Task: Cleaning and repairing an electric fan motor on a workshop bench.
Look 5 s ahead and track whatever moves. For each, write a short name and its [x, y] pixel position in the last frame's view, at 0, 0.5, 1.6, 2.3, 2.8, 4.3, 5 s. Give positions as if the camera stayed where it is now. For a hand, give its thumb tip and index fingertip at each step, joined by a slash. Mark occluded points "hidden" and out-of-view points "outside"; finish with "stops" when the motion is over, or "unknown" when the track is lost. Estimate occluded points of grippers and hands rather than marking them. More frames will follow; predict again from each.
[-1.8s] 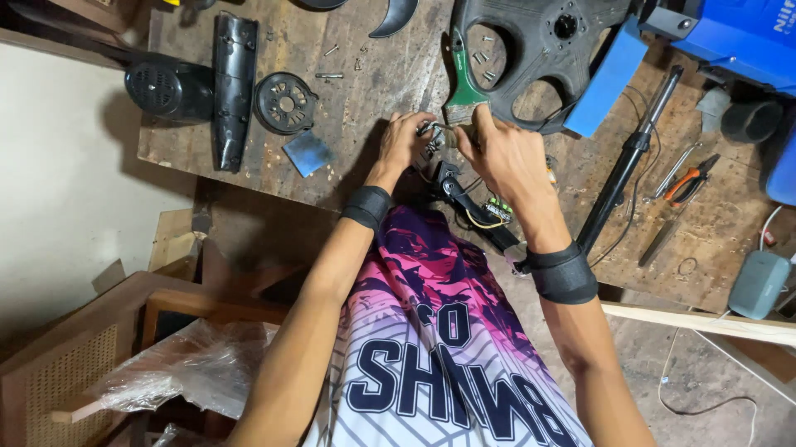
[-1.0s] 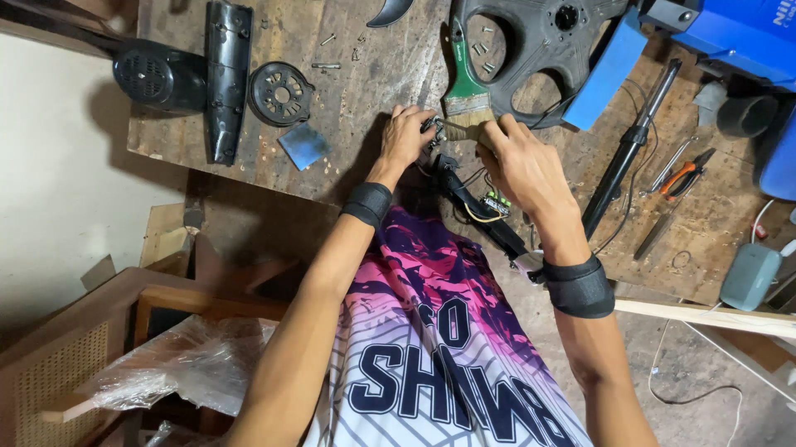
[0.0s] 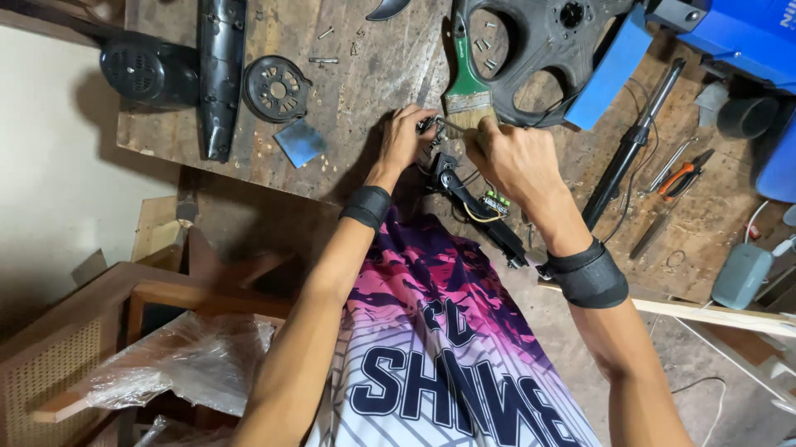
long screwdriver with pale handle: [473, 135] [479, 130] [464, 118] [459, 117] [464, 121] [456, 114] [466, 120]
right hand: [465, 142]/[488, 137] [477, 133]/[501, 128] [470, 130]/[474, 120] [466, 130]/[473, 118] [467, 126]/[488, 130] [473, 141]/[458, 122] [476, 154]/[464, 128]

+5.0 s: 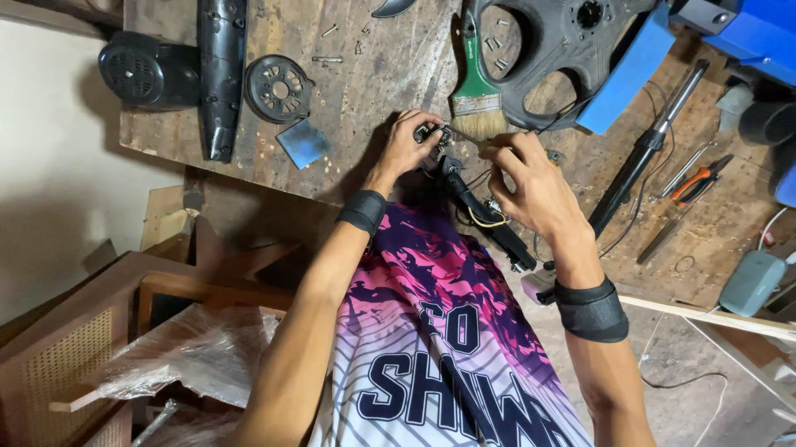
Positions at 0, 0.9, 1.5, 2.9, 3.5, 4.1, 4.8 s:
long screwdriver with pale handle: [485, 145] [487, 151] [486, 147] [485, 145] [483, 153] [492, 173] [484, 164]
right hand: [494, 179]/[483, 154] [486, 189]/[485, 168] [488, 178]/[485, 149] [485, 160]/[504, 135] [477, 154]/[507, 154] [487, 182]/[514, 166] [486, 155]/[503, 155]

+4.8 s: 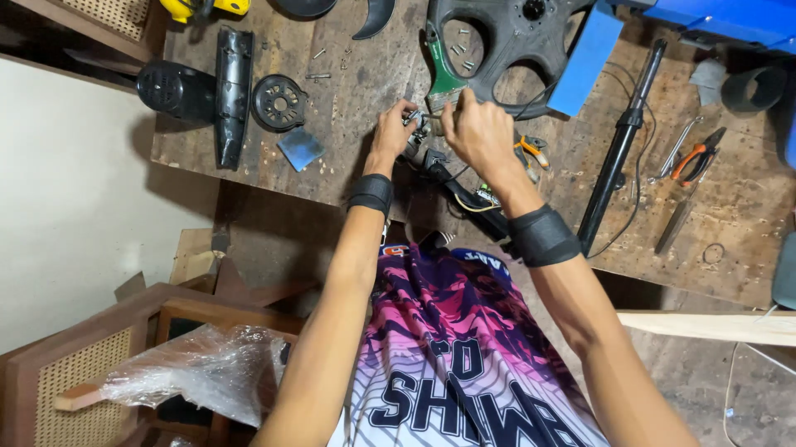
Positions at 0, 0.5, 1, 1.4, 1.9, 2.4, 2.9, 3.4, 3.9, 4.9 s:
small metal fan motor: [415, 128] [419, 125] [420, 122] [416, 114] [418, 116] [428, 120] [419, 126] [415, 113] [404, 104] [401, 106]
long screwdriver with pale handle: [445, 117] [463, 123] [452, 107] [453, 93] [468, 103] [483, 121] [459, 140] [455, 128] stops
left hand: [416, 120]/[413, 106] [415, 137]/[407, 113] [426, 146]/[410, 111] [424, 142]/[411, 103] [427, 147]/[413, 104] [423, 126]/[418, 117] [415, 126]/[410, 122] [412, 128]/[410, 106] [409, 126]/[406, 101] [404, 123]/[400, 102]
right hand: [444, 107]/[462, 107] [460, 132]/[473, 118] [452, 102]/[468, 84] [447, 98]/[463, 83] [464, 98]/[483, 100] [497, 143]/[503, 131] [477, 165]/[484, 146] [467, 159]/[475, 136] [387, 130]/[376, 117] [302, 218]/[281, 194]

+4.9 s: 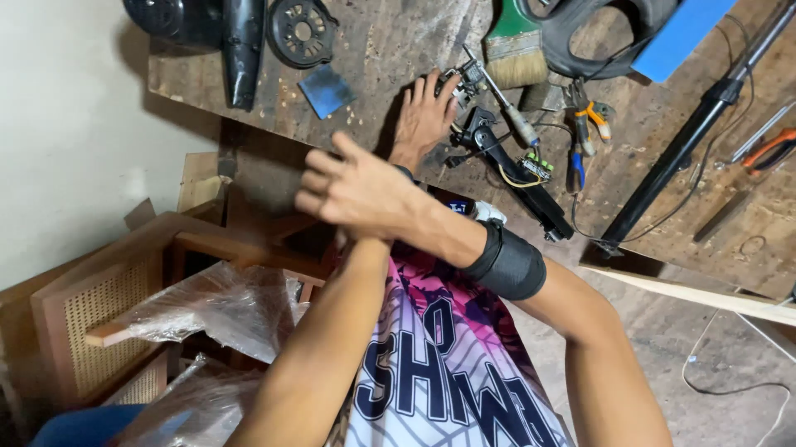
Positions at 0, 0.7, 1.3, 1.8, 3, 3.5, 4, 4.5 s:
small metal fan motor: [461, 87] [446, 95] [463, 120] [473, 107] [446, 125] stops
green-handled paintbrush: [512, 32] [512, 32] [512, 32] [512, 32] [512, 32] [486, 54] [456, 52] [445, 55]
round gray spoked fan base: [597, 27] [597, 27] [597, 27] [597, 27] outside outside outside [552, 39]
bunch of yellow pliers, brush and blue-handled tool: [585, 124] [585, 124] [585, 124] [585, 124] [585, 124] [585, 124] [589, 150] [598, 144]
left hand: [455, 101]/[455, 74] [430, 101]/[422, 60] [437, 127]/[436, 101] [466, 140]/[451, 85] [588, 81]/[583, 47] [555, 57]/[547, 18] [542, 22]/outside [564, 114]/[564, 96]
right hand: [341, 223]/[320, 196] [448, 122]/[453, 107] [484, 162]/[492, 144] [538, 195]/[546, 177] [601, 138]/[623, 113] [634, 89]/[678, 61] [578, 158]/[603, 129] [590, 155]/[610, 137]

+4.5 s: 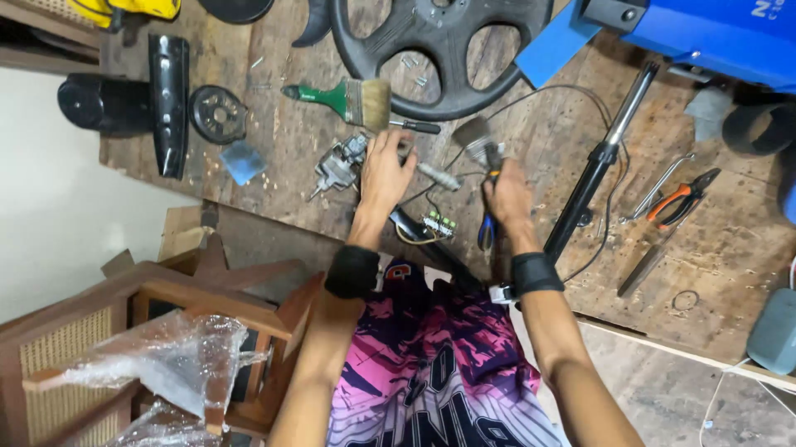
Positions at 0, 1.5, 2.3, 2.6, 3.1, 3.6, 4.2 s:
small metal fan motor: [340, 166] [340, 166] [340, 166] [334, 178] [365, 178] [383, 184] [393, 190]
black fan neck with switch and wires: [429, 242] [410, 246] [420, 222] [424, 221] [459, 198] [470, 200] [461, 216]
bunch of yellow pliers, brush and blue-handled tool: [493, 174] [536, 162] stops
black and chrome fan pole: [597, 166] [597, 166] [597, 166] [597, 166] [597, 166] [587, 188] [513, 219]
left hand: [412, 152]/[408, 136] [392, 222]/[389, 239] [398, 212]/[399, 215] [343, 215]/[301, 178] [377, 201]/[342, 175] [392, 206]/[358, 178] [393, 216]/[363, 178]
right hand: [486, 185]/[503, 166] [439, 259]/[437, 229] [434, 243]/[455, 203] [439, 239]/[446, 210] [475, 222]/[483, 190] [480, 224]/[502, 191] [408, 211]/[411, 189]

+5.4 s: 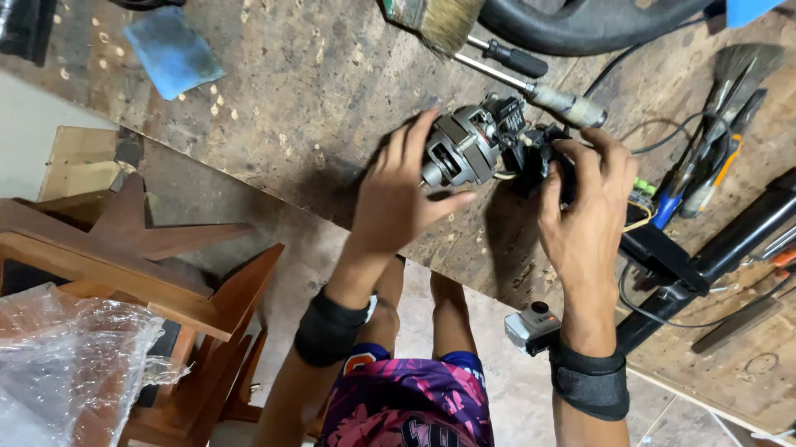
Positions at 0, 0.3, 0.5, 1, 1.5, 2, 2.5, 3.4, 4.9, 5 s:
small metal fan motor: [465, 147] [459, 147] [459, 147] [459, 147] [465, 144] [475, 145] [467, 123] [443, 136] [450, 140] [448, 142]
black fan neck with switch and wires: [622, 223] [616, 225] [608, 212] stops
small blue sandpaper square: [173, 52] [173, 52] [157, 61] [446, 211] [502, 174] [498, 186] [474, 151] [533, 177] [504, 168] [507, 155]
left hand: [473, 199]/[431, 108] [305, 109]/[260, 81] [211, 85]/[137, 57] [445, 242]/[433, 225] [469, 208]/[441, 115] [479, 181]/[452, 109] [452, 150]/[444, 95] [465, 173]/[422, 108] [466, 175]/[413, 116] [466, 174]/[411, 115]
right hand: [555, 170]/[563, 151] [543, 175]/[551, 159] [517, 199]/[522, 185] [411, 253]/[454, 192] [519, 199]/[538, 143] [490, 218]/[498, 177] [463, 188]/[479, 139] [526, 206]/[538, 165] [517, 203]/[514, 167] [528, 193]/[530, 153]

